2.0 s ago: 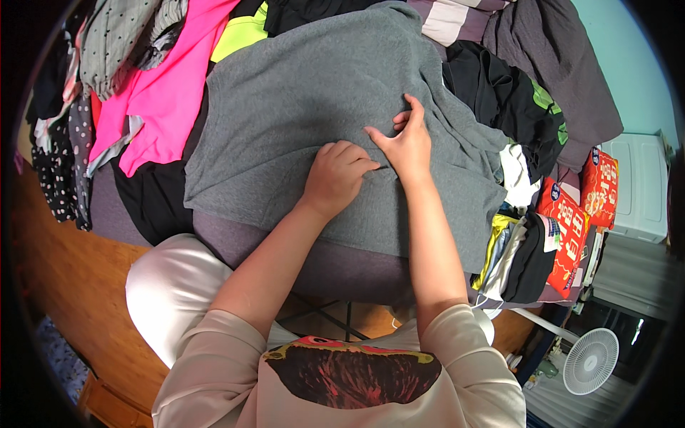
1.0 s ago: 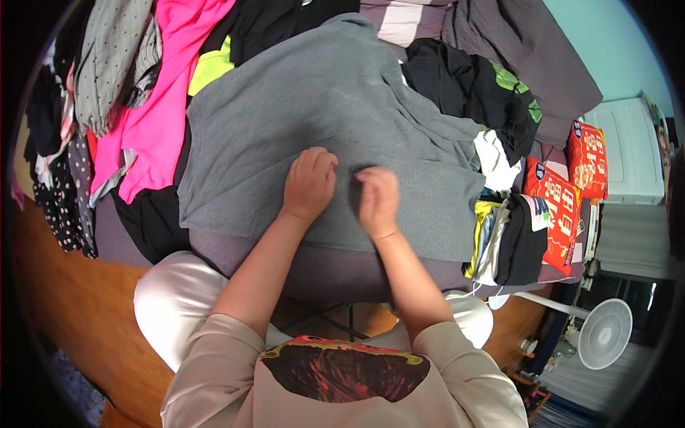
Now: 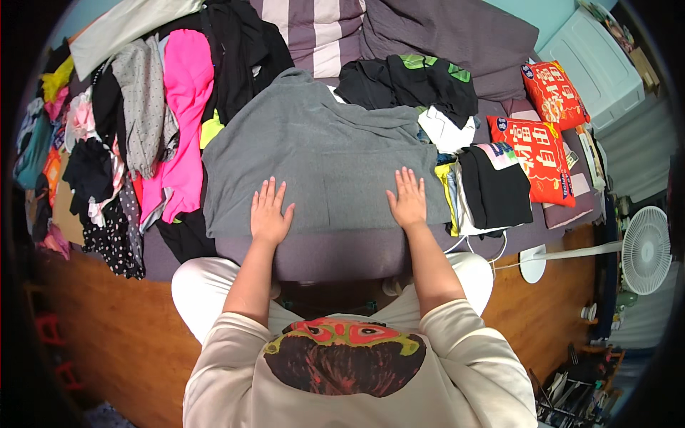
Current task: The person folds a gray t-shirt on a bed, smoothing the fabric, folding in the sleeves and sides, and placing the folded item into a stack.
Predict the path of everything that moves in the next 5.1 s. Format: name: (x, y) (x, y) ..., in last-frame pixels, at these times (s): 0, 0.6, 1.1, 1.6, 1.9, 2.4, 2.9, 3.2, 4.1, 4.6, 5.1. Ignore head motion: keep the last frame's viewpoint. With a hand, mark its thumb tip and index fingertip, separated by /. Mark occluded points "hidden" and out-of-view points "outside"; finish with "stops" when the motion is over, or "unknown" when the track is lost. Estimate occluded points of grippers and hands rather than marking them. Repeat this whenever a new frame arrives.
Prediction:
gray t-shirt: (321, 166) (321, 166) (315, 165) (319, 176) (326, 174) (322, 182) (328, 185) (326, 185) (337, 191) (330, 188) (327, 186)
left hand: (292, 207)/(282, 183) (324, 189)/(310, 164) (326, 195)/(313, 170) (310, 186)/(304, 170) (327, 178)/(327, 162) (336, 207)/(341, 198) (327, 201)/(337, 196) (338, 211)/(334, 204) (358, 150)/(353, 149) (343, 199)/(342, 185) (331, 203)/(335, 194)
right hand: (387, 193)/(397, 172) (372, 166)/(374, 146) (361, 121)/(363, 105) (382, 192)/(377, 189) (373, 202)/(370, 195) (406, 174)/(420, 169) (435, 188)/(433, 182) (437, 199)/(437, 198) (445, 156)/(449, 160) (427, 187)/(436, 177) (423, 195)/(431, 179)

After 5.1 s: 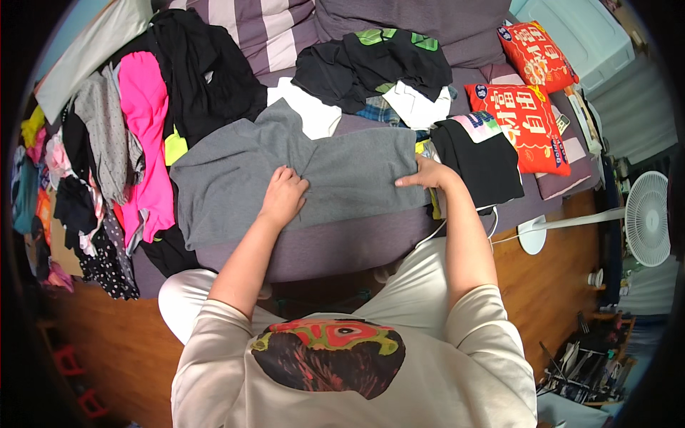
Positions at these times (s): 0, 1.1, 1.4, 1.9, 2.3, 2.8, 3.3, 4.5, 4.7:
gray t-shirt: (300, 180) (299, 178) (299, 180) (300, 180) (300, 178) (299, 177) (299, 177) (281, 184) (282, 185)
left hand: (302, 199)/(304, 189) (295, 205)/(301, 197) (334, 211)/(339, 202) (332, 204)/(339, 201) (331, 218)/(336, 211) (350, 195)/(345, 169) (285, 232)/(294, 218) (180, 130)/(187, 123) (176, 136)/(182, 129)
right hand: (398, 177)/(407, 159) (416, 160)/(419, 157) (418, 164)/(417, 155) (418, 161)/(416, 155) (419, 165)/(420, 159) (358, 180)/(362, 156) (327, 170)/(334, 152) (271, 235)/(256, 230) (259, 249)/(242, 247)

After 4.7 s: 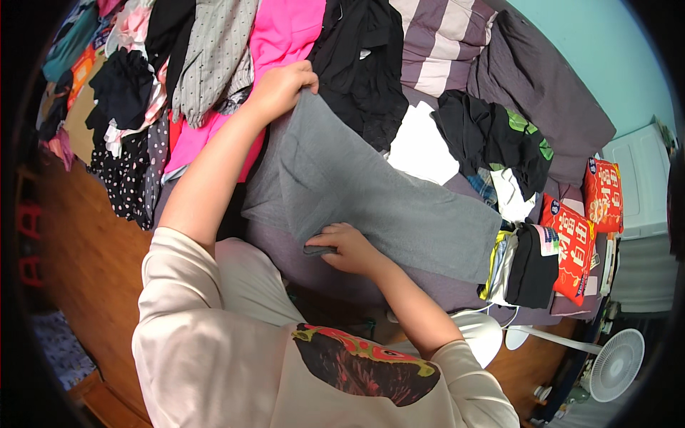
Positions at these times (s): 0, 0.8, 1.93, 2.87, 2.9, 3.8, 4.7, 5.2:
gray t-shirt: (366, 199) (364, 202) (373, 201) (376, 212) (377, 212) (374, 203) (377, 200) (379, 194)
left hand: (299, 89)/(311, 88) (282, 102)/(293, 98) (364, 225)/(379, 216) (361, 161)/(347, 153) (360, 158)/(345, 151) (266, 174)/(289, 169) (294, 193)/(280, 187) (302, 167)/(287, 166)
right hand: (328, 256)/(311, 246) (331, 272)/(317, 262) (466, 259)/(461, 254) (475, 202)/(480, 203) (478, 201)/(483, 204) (331, 240)/(338, 224) (392, 159)/(384, 155) (359, 202)/(373, 207)

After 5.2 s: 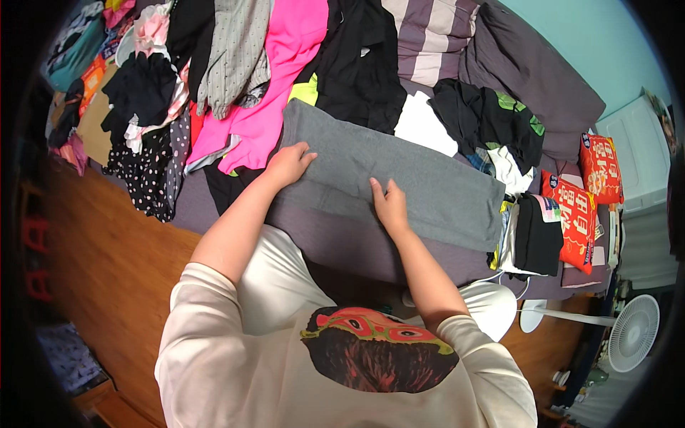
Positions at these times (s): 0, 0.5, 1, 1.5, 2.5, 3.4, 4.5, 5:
gray t-shirt: (387, 178) (389, 185) (382, 184) (378, 181) (390, 182) (389, 186) (388, 179) (405, 188)
left hand: (316, 156)/(302, 156) (307, 174)/(292, 175) (304, 119)/(289, 124) (296, 112)/(284, 123) (302, 179)/(291, 170) (332, 188)/(335, 160) (307, 192)/(303, 175) (366, 215)/(371, 189)
right hand: (370, 184)/(383, 190) (379, 187)/(394, 182) (395, 152)/(401, 142) (396, 139)/(400, 140) (383, 204)/(375, 196) (364, 193)/(377, 170) (287, 126)/(321, 111) (377, 121)/(379, 113)

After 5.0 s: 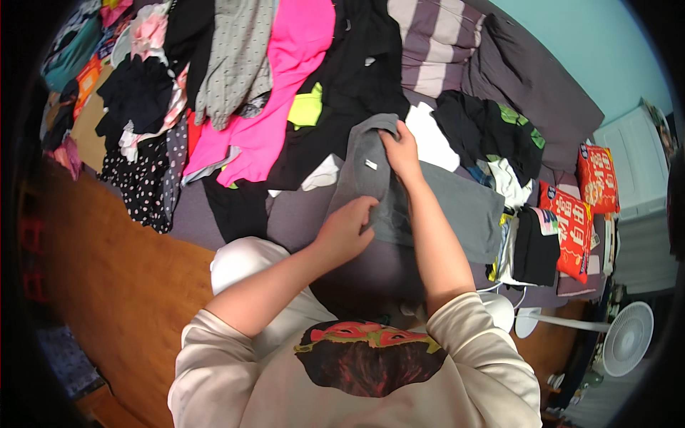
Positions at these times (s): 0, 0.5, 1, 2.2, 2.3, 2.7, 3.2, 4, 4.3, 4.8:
gray t-shirt: (407, 201) (420, 206) (422, 208) (419, 210) (406, 208) (391, 209) (388, 207) (374, 200) (372, 203) (370, 203)
left hand: (368, 230)/(373, 204) (417, 249)/(425, 238) (358, 202)/(343, 197) (360, 196)/(340, 184) (347, 194)/(327, 180) (339, 203)/(333, 179) (374, 189)/(368, 163) (356, 201)/(357, 183) (387, 236)/(390, 219) (423, 219)/(426, 206)
right hand: (380, 132)/(381, 124) (421, 168)/(426, 161) (399, 141)/(397, 131) (385, 217)/(397, 195) (370, 216)/(383, 194) (373, 220)/(380, 202) (449, 229)/(473, 221) (375, 224)/(392, 194) (413, 203)/(409, 192) (418, 171)/(417, 175)

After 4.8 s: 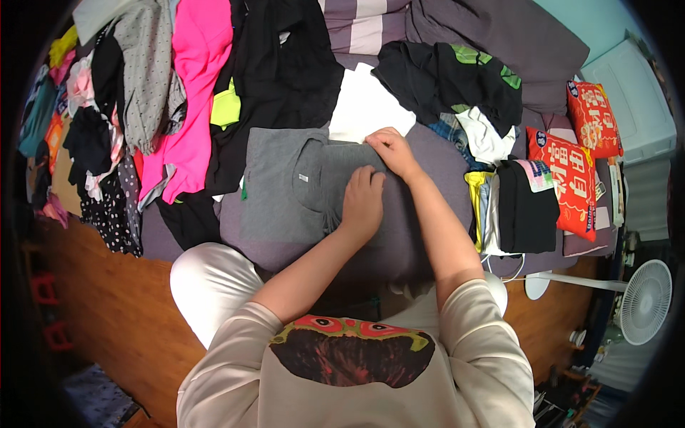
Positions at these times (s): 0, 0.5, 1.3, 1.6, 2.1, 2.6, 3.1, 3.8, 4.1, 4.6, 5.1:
gray t-shirt: (317, 187) (317, 190) (316, 185) (316, 185) (316, 185) (316, 185) (316, 185) (316, 182) (318, 179) (360, 192) (366, 193)
left hand: (382, 193)/(382, 178) (373, 197)/(360, 166) (368, 222)/(351, 184) (365, 223)/(349, 186) (347, 224)/(345, 197) (372, 179)/(384, 160) (370, 178)/(381, 160) (273, 164)/(250, 139) (274, 163)/(255, 144) (323, 247)/(316, 239) (306, 221)/(296, 216)
right hand: (368, 140)/(370, 144) (363, 143)/(374, 144) (350, 174)/(357, 149) (345, 174)/(356, 148) (364, 203)/(374, 180) (342, 226)/(341, 204) (338, 230)/(332, 209) (358, 215)/(372, 192) (370, 212)/(386, 196) (412, 147)/(410, 126) (409, 207)/(421, 204)

